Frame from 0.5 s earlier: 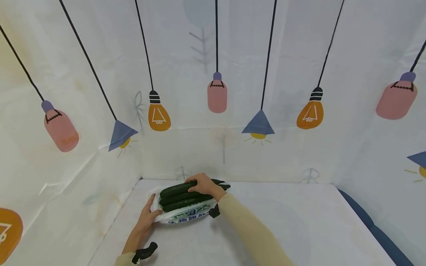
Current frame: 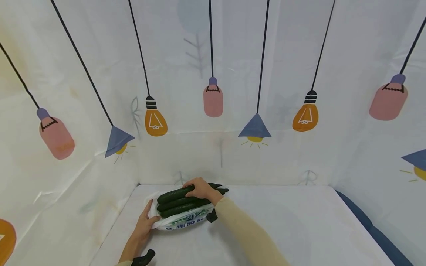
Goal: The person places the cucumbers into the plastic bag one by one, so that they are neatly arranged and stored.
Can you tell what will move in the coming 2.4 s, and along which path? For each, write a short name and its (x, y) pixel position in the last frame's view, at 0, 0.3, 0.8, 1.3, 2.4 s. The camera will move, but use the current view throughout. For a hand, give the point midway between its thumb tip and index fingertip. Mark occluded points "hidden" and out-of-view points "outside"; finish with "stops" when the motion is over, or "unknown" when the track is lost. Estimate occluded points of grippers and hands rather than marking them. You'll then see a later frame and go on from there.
right hand: (182, 195) (183, 194) (185, 193) (190, 190) (234, 188)

